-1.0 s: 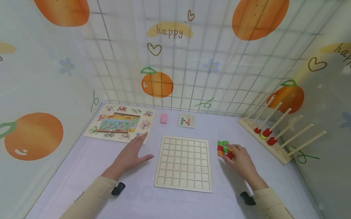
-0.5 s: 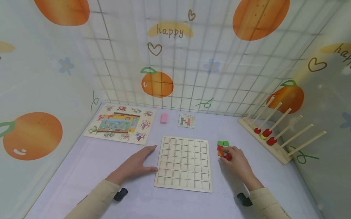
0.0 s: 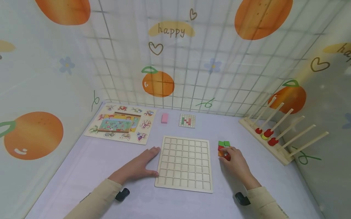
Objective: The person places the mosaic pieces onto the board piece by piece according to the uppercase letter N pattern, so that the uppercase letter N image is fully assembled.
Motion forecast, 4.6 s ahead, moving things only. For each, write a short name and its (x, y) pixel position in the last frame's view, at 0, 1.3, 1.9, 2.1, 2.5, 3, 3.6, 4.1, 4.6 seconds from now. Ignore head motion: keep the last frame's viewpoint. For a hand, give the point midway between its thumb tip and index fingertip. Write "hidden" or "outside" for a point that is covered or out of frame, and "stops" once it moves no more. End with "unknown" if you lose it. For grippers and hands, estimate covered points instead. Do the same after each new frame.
orange square mosaic tile: (220, 154) (218, 156) (215, 153) (212, 153) (205, 152) (196, 153) (191, 154) stops
right hand: (219, 155) (217, 156) (215, 152) (211, 152) (204, 151) (195, 152) (191, 153) stops

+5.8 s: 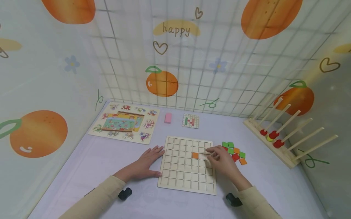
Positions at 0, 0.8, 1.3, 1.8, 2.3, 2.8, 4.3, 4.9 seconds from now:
orange square mosaic tile: (243, 162) (243, 162) (243, 162) (242, 161) (241, 162) (241, 162) (226, 159) (216, 161)
right hand: (205, 154) (229, 158) (239, 160) (240, 161) (240, 162) (239, 162) (226, 158) (215, 160)

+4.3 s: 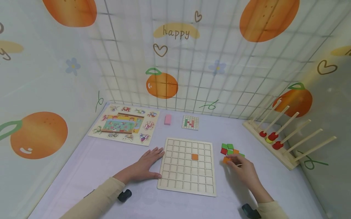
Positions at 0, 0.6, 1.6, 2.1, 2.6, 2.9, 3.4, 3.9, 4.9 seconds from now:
orange square mosaic tile: (226, 160) (216, 162) (198, 163) (194, 163) stops
right hand: (226, 159) (215, 161) (197, 163) (194, 163) (194, 165) (193, 166) (193, 165) (194, 164) (214, 160)

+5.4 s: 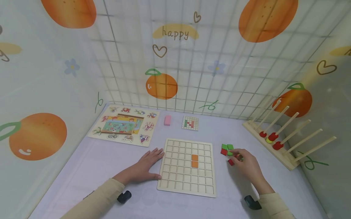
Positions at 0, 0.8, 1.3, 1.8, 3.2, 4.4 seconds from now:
orange square mosaic tile: (236, 153) (236, 152) (236, 152) (236, 152) (227, 154) (205, 166)
right hand: (229, 155) (235, 152) (235, 152) (234, 152) (226, 154) (204, 166)

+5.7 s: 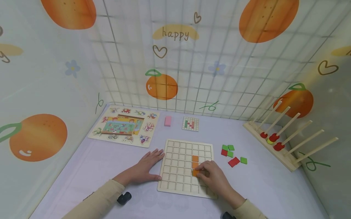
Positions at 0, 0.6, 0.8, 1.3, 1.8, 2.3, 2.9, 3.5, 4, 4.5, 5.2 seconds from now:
right hand: (194, 173) (194, 173) (194, 174) (194, 174) (200, 171) (210, 168) (223, 166) (229, 164) (227, 164) (225, 165) (223, 166)

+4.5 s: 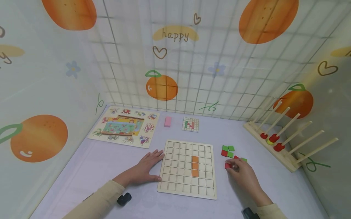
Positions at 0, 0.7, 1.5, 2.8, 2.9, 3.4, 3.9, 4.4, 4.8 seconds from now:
red square mosaic tile: (228, 166) (226, 166) (211, 169) (195, 181) stops
right hand: (225, 166) (223, 167) (210, 169) (194, 181) (194, 182) (195, 182) (194, 182) (195, 181) (201, 178)

